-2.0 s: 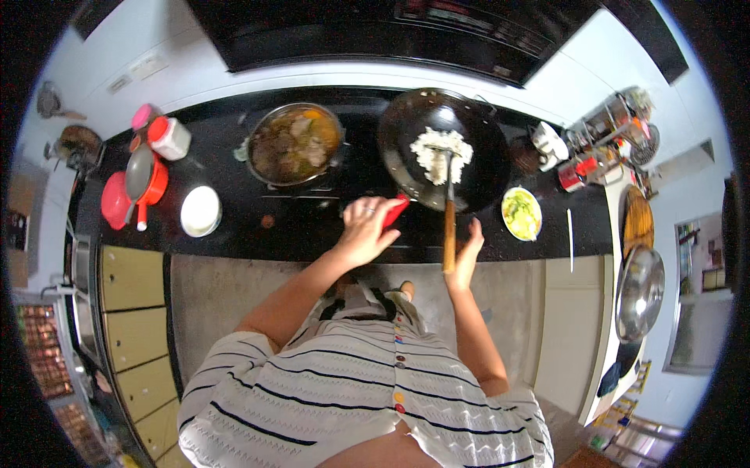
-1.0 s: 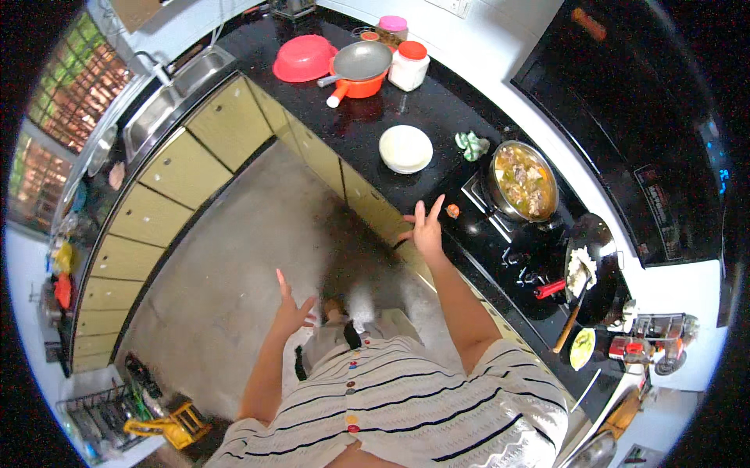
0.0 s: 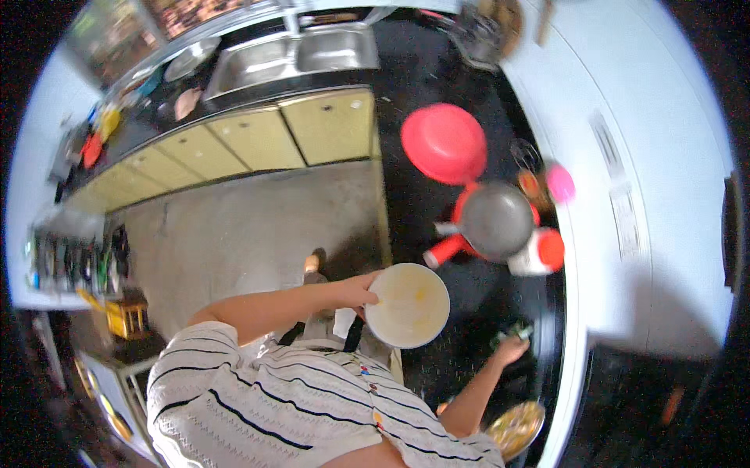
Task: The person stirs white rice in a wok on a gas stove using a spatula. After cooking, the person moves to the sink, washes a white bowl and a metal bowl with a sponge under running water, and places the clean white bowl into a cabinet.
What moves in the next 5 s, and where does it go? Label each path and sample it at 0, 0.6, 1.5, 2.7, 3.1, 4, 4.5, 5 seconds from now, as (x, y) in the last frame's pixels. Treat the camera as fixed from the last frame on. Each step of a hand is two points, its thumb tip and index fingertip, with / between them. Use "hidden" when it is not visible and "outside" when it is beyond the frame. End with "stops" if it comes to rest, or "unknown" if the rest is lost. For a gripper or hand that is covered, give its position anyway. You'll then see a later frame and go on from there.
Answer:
white ceramic bowl with blue flowers: (407, 305) (242, 76) (254, 49) (164, 73) (181, 74) (270, 97) (279, 106) (267, 92)
green and white dishcloth: (511, 337) (348, 75) (328, 46) (224, 80) (260, 77) (305, 92) (296, 81) (292, 83)
large stainless steel bowl: (192, 58) (192, 58) (192, 58) (202, 62) (233, 54) (285, 58) (280, 53) (279, 55)
left hand: (375, 302)/(390, 274) (241, 100)/(239, 94) (252, 64)/(248, 68) (164, 86)/(162, 87) (178, 88)/(176, 88) (264, 108)/(262, 107) (272, 115)/(267, 117) (264, 92)/(266, 99)
right hand: (518, 332)/(525, 331) (364, 69)/(363, 63) (330, 39)/(332, 44) (227, 75)/(232, 79) (264, 70)/(273, 74) (312, 79)/(321, 79) (300, 70)/(312, 70) (296, 72)/(310, 71)

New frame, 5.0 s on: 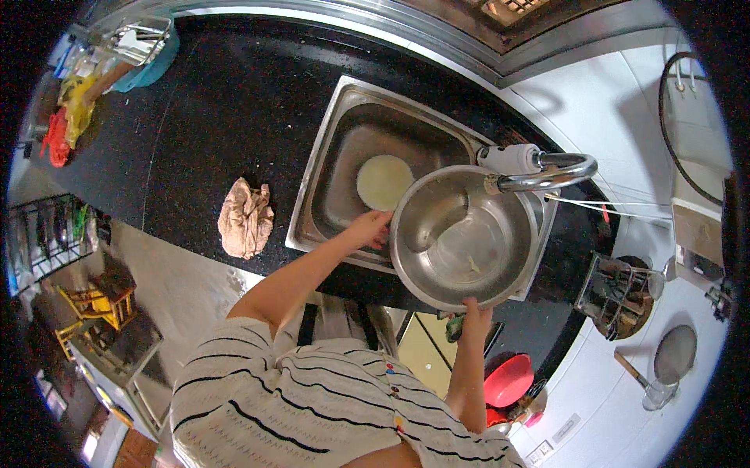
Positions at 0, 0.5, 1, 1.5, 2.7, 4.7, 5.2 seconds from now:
white ceramic bowl with blue flowers: (384, 183) (384, 183) (384, 183) (384, 183) (388, 180) (423, 180) (418, 179)
green and white dishcloth: (455, 328) (443, 311) (402, 223) (388, 179) (375, 193) (493, 173) (496, 189)
large stainless steel bowl: (463, 239) (428, 220) (304, 119) (286, 90) stops
left hand: (391, 220)/(384, 214) (375, 238)/(376, 242) (268, 175)/(272, 173) (291, 181)/(300, 182) (372, 197)/(364, 169) (400, 204)/(394, 174) (400, 201)/(384, 168)
right hand: (468, 299)/(478, 290) (454, 277)/(454, 273) (408, 208)/(420, 198) (379, 202)/(385, 181) (380, 202)/(384, 187) (512, 166)/(503, 162) (516, 189)/(508, 182)

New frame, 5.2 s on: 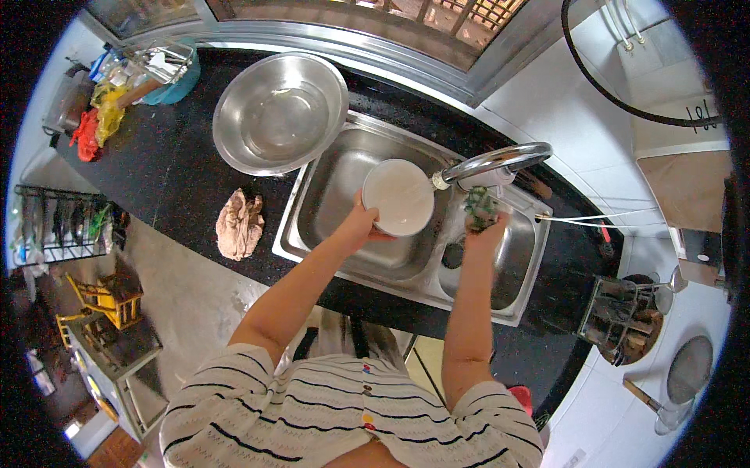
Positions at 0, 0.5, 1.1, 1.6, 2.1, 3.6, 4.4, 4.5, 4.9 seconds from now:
white ceramic bowl with blue flowers: (397, 197) (404, 203) (398, 204) (404, 226) (401, 205) (393, 186) (400, 219) (399, 206) (387, 192)
green and white dishcloth: (479, 208) (386, 198) (381, 208) (382, 209) (422, 210) (431, 230) (426, 224) (412, 232) (409, 224)
left hand: (378, 216)/(368, 188) (386, 219)/(374, 194) (380, 220)/(373, 194) (383, 228)/(384, 207) (376, 211)/(375, 181) (379, 195)/(366, 179) (390, 238)/(395, 222) (388, 230)/(391, 214) (361, 203)/(350, 182)
right hand: (499, 207)/(491, 201) (385, 201)/(390, 189) (381, 218)/(382, 206) (390, 201)/(379, 189) (411, 208)/(427, 203) (422, 228)/(446, 218) (422, 196)/(409, 195) (418, 206)/(404, 202) (404, 207)/(422, 201)

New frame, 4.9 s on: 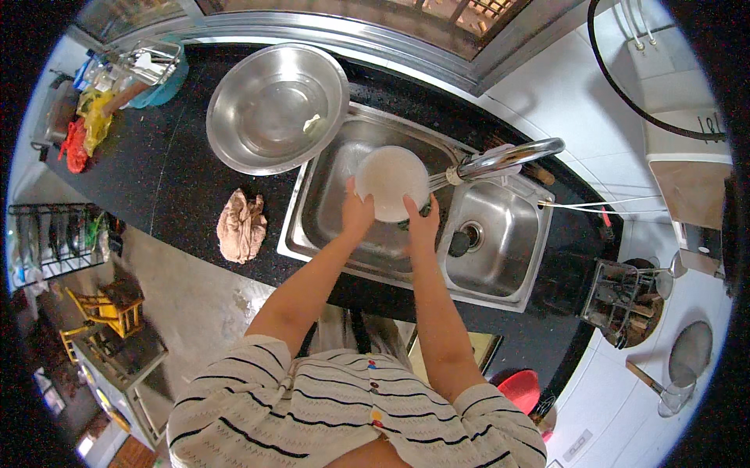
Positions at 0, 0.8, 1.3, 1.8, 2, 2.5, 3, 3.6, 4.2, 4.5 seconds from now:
white ceramic bowl with blue flowers: (391, 184) (416, 199) (405, 192) (400, 188) (398, 201) (419, 196) (411, 197) (406, 189) (383, 204) (386, 207)
green and white dishcloth: (415, 215) (445, 202) (415, 189) (387, 210) (403, 193) (402, 220) (498, 193) (404, 224) (394, 233) hidden
left hand: (365, 196)/(353, 174) (392, 189)/(404, 170) (392, 192)/(388, 171) (385, 181)/(379, 165) (384, 189)/(378, 176) (403, 188)/(398, 171) (388, 198)/(381, 177) (383, 202)/(386, 168) (359, 197)/(367, 183) (360, 194)/(368, 171)
right hand: (410, 198)/(427, 192) (436, 210)/(450, 192) (411, 195)/(428, 177) (387, 215)/(389, 203) (409, 205)/(407, 193) (397, 217)/(398, 214) (506, 183)/(498, 180) (399, 204)/(408, 209) (412, 215)/(414, 196) (420, 206)/(425, 187)

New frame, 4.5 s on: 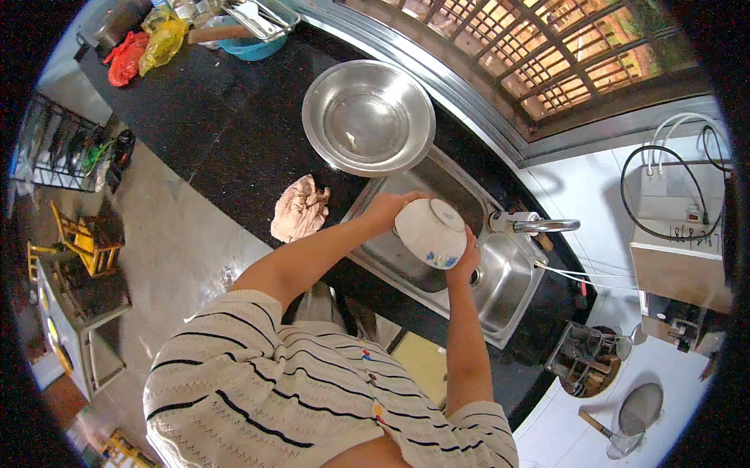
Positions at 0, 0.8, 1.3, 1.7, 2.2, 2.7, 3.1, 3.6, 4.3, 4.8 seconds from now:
white ceramic bowl with blue flowers: (430, 233) (428, 244) (357, 190) (168, 212) (146, 237) (144, 240) (149, 251) (171, 270) (245, 189) (277, 153)
green and white dishcloth: hidden hidden (396, 211) (269, 155) (240, 149) stops
yellow cabinet door: hidden hidden hidden (299, 218) (299, 218) (291, 260) (315, 285) stops
yellow cabinet door: hidden hidden (175, 171) (175, 171) (175, 171) (175, 171) (175, 171) (160, 187) (153, 186) (153, 186)
left hand: (414, 216)/(425, 200) (397, 225)/(408, 204) (330, 202)/(324, 183) (191, 229)/(202, 229) (173, 254)/(182, 252) (165, 261)/(174, 261) (165, 272)/(172, 273) (186, 290)/(192, 291) (231, 209)/(237, 209) (218, 214)/(214, 209)
right hand: (454, 239)/(464, 225) (451, 216)/(448, 204) (387, 190)/(396, 170) (274, 155)/(277, 138) (248, 182)/(237, 192) (238, 277)/(259, 272) (226, 213)/(256, 203) (166, 236)/(170, 228) (261, 197)/(268, 193) (282, 165)/(287, 159)

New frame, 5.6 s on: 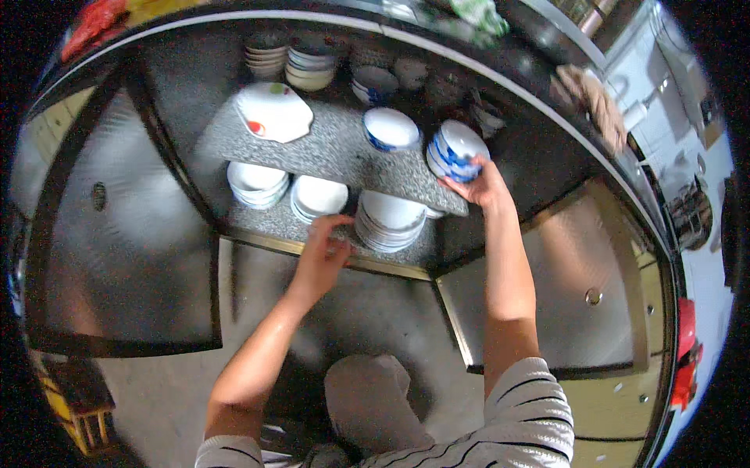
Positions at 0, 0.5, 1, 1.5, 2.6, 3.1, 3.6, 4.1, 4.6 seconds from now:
yellow cabinet door: (123, 228) (123, 228) (182, 186) outside hidden hidden hidden hidden hidden
stack of blue and white bowls: (457, 152) (436, 253) (541, 393) (599, 280) (521, 124) (611, 161) (604, 147) (599, 153) (606, 154)
left hand: (345, 248)/(350, 224) (49, 285)/(52, 279) (218, 208)/(219, 223) (652, 311)/(562, 217) (548, 59)/(513, 98) (639, 145)/(614, 154) (621, 134)/(605, 139) (616, 143)/(600, 149) (613, 150)/(592, 134)
right hand: (469, 159)/(457, 160) (456, 280)/(440, 265) (598, 428)/(568, 379) (701, 277)/(654, 214) (468, 280)/(449, 279) (645, 221)/(643, 216) (626, 157)/(628, 143) (612, 161)/(614, 150) (629, 141)/(623, 127)

